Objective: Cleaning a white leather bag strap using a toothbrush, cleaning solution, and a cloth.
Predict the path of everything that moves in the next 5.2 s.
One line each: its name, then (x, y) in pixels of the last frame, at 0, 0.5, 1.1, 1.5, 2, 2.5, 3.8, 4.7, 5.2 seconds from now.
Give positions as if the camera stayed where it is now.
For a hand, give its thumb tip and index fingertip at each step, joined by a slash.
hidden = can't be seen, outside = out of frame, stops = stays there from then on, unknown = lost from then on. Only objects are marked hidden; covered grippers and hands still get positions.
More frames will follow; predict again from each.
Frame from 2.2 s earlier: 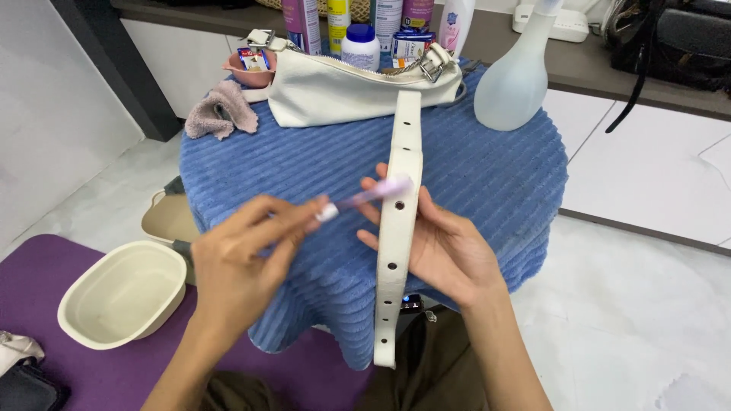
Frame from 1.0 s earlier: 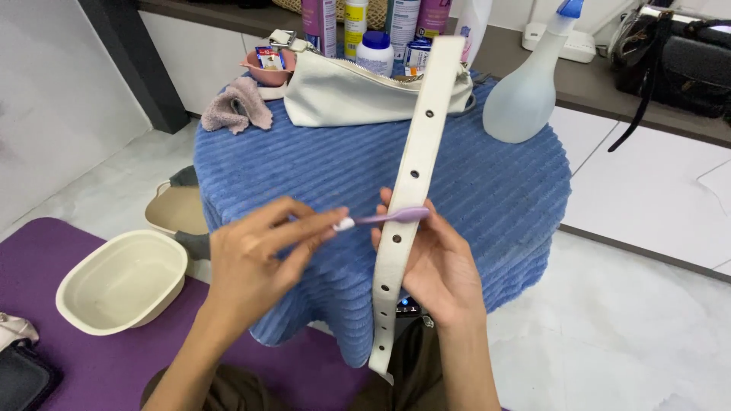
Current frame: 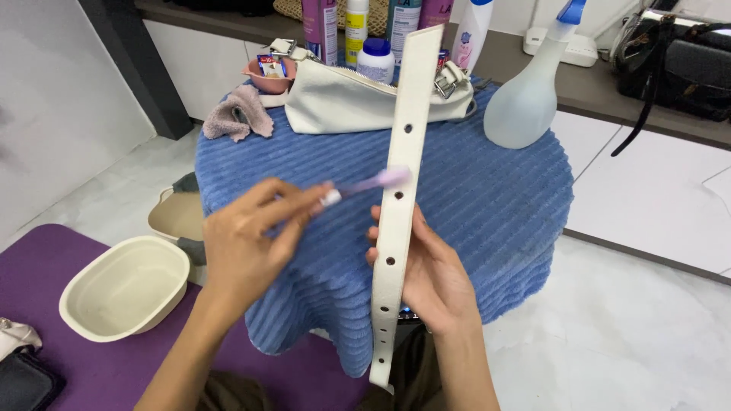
purple and white toothbrush: (337, 195) (334, 184) (327, 169) (348, 194) (327, 159) (323, 155) (311, 120) (337, 182) (313, 158)
white leather strap with eyelets: (391, 260) (397, 259) (398, 264) (395, 267) (398, 272) (401, 278) (407, 281) stops
left hand: (313, 202)/(331, 187) (315, 193)/(331, 175) (310, 188)/(323, 167) (322, 193)/(340, 176) (308, 173)/(321, 151) (305, 172)/(319, 148) (293, 137)/(305, 117) (309, 183)/(328, 163) (293, 170)/(305, 147)
right hand: (412, 215)/(392, 202) (417, 201)/(394, 184) (414, 202)/(394, 170) (417, 198)/(384, 187) (411, 186)/(398, 153) (409, 196)/(392, 174) (411, 194)/(374, 173) (416, 187)/(378, 194) (421, 186)/(382, 186)

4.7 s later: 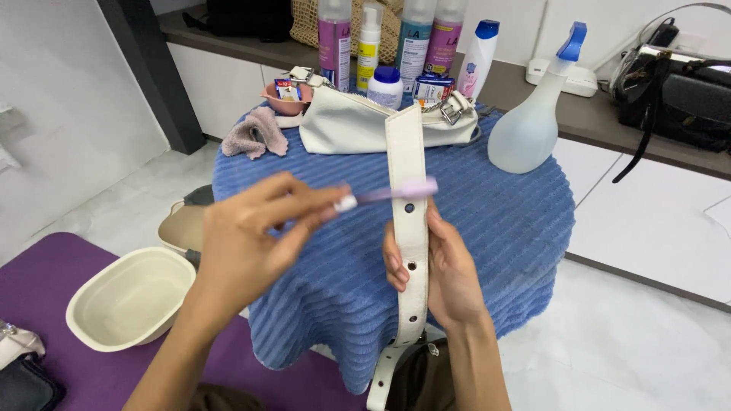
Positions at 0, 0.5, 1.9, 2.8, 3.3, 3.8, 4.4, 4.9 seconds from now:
purple and white toothbrush: (352, 201) (330, 179) (340, 149) (353, 222) (363, 238) (357, 256) (358, 249) (357, 262)
white leather strap with eyelets: (413, 297) (416, 296) (411, 295) (404, 289) (406, 284) (411, 276) (416, 264) (417, 248)
left hand: (326, 201)/(344, 183) (311, 189)/(323, 169) (317, 149)/(327, 131) (331, 222)/(351, 206) (345, 238)/(362, 226) (343, 257)/(359, 241) (345, 256)/(359, 243) (345, 268)/(359, 256)
right hand: (425, 208)/(389, 213) (430, 207)/(393, 206) (420, 211)/(393, 181) (434, 199)/(423, 184) (434, 189)/(409, 182) (444, 176)/(416, 171) (452, 154)/(428, 145) (449, 127)/(423, 119)

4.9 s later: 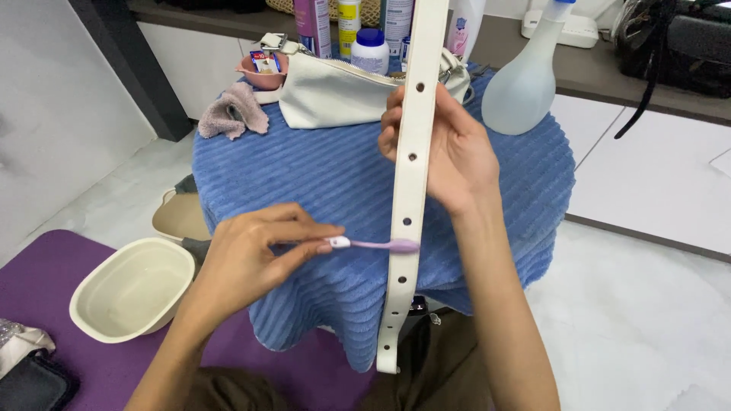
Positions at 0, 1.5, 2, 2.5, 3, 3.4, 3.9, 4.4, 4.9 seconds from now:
purple and white toothbrush: (344, 242) (349, 251) (406, 214) (378, 172) (371, 173) (353, 187) (352, 215) (347, 186) (345, 210)
left hand: (331, 250)/(346, 236) (337, 259)/(351, 248) (400, 234)/(386, 245) (398, 204)/(397, 200) (395, 198)/(391, 193) (332, 200)/(341, 186) (331, 214)/(339, 206) (327, 196)/(338, 185) (323, 213)/(335, 203)
right hand: (433, 88)/(404, 81) (442, 63)/(418, 62) (446, 65)/(427, 58) (438, 135)/(372, 155) (430, 167)/(373, 161) (429, 163)/(378, 154) (429, 163)/(377, 149) (421, 151)/(368, 141) (423, 131)/(369, 125)

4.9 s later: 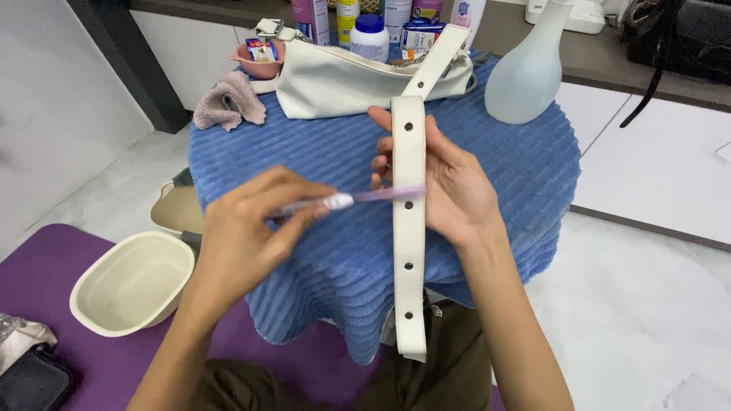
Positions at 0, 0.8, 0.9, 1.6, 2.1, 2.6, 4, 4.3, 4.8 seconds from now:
purple and white toothbrush: (346, 200) (356, 198) (354, 196) (352, 199) (350, 219) (353, 212) (355, 189) (355, 211) (386, 294)
white leather strap with eyelets: (409, 209) (413, 204) (412, 204) (411, 205) (412, 195) (413, 195) (418, 191) (406, 175) (413, 177)
left hand: (324, 202)/(336, 192) (333, 202)/(344, 190) (334, 197)/(343, 183) (331, 206)/(344, 195) (332, 221)/(342, 207) (334, 209)/(342, 197) (395, 221)/(396, 236) (395, 233)/(401, 258) (390, 303)/(375, 322)
right hand: (426, 117)/(371, 111) (433, 103)/(380, 92) (433, 103)/(380, 93) (431, 95)/(378, 90) (437, 72)/(380, 66) (436, 71)/(380, 66) (486, 41)/(440, 42) (410, 69)/(421, 72) (404, 84)/(390, 100)

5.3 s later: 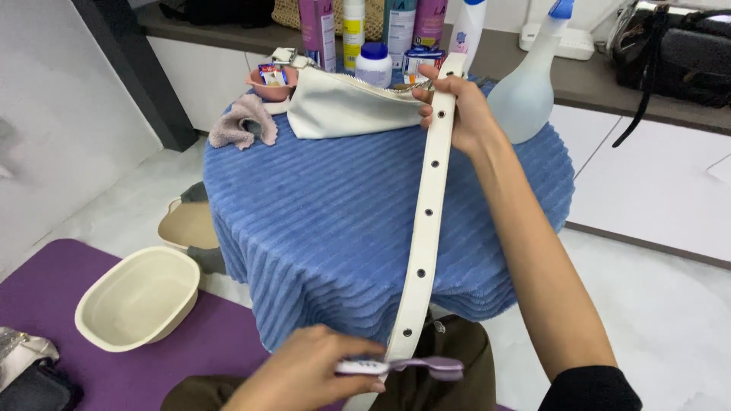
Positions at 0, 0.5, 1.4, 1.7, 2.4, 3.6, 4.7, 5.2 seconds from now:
purple and white toothbrush: (383, 366) (347, 35) (376, 45) (389, 58) (378, 48) (388, 64) (398, 97) (403, 115)
white leather strap with eyelets: (429, 205) (430, 176) (426, 178) (425, 179) (424, 180) (425, 178) (430, 181) (433, 184)
left hand: (382, 383)/(382, 359) (343, 56)/(344, 39) (366, 62)/(378, 45) (375, 69)/(385, 55) (371, 66)/(381, 47) (379, 79)/(392, 64) (387, 101)/(403, 90) (392, 118)/(407, 105)
right hand: (433, 87)/(418, 69) (454, 27)/(405, 35) (433, 61)/(424, 34) (433, 60)/(426, 33) (431, 60)/(424, 33) (452, 49)/(445, 27) (465, 46)/(468, 24) (471, 43)/(472, 22)

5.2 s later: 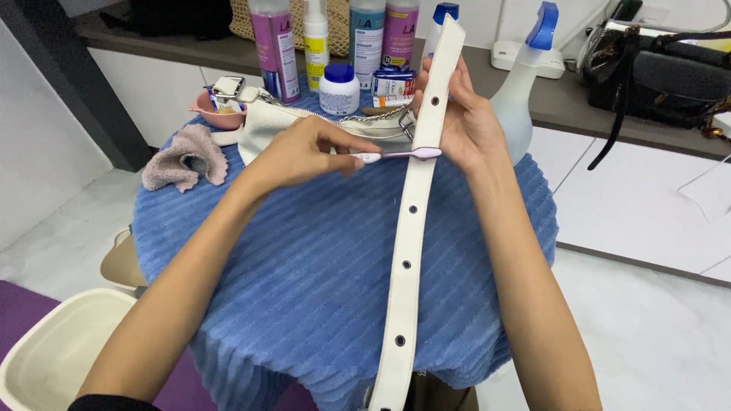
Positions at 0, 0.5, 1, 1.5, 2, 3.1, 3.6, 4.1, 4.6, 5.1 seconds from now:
purple and white toothbrush: (373, 156) (348, 122) (340, 112) (360, 110) (360, 118) (367, 133) (364, 121) (368, 156) (368, 129) (367, 151)
white leather strap with eyelets: (410, 226) (399, 226) (386, 227) (401, 223) (400, 223) (402, 226) (406, 225) stops
left hand: (361, 160)/(378, 144) (380, 163)/(382, 161) (380, 135)/(376, 139) (348, 110)/(346, 113) (347, 119)/(345, 125) (357, 129)/(354, 133) (355, 128)/(352, 131) (362, 153)/(360, 157) (360, 133)/(362, 136) (360, 146)/(359, 147)
right hand: (447, 73)/(448, 49) (435, 75)/(432, 53) (407, 78)/(363, 72) (433, 69)/(404, 52) (437, 71)/(408, 54) (432, 72)/(404, 56) (438, 68)/(410, 51) (448, 65)/(421, 46) (450, 68)/(425, 51) (442, 71)/(417, 56)

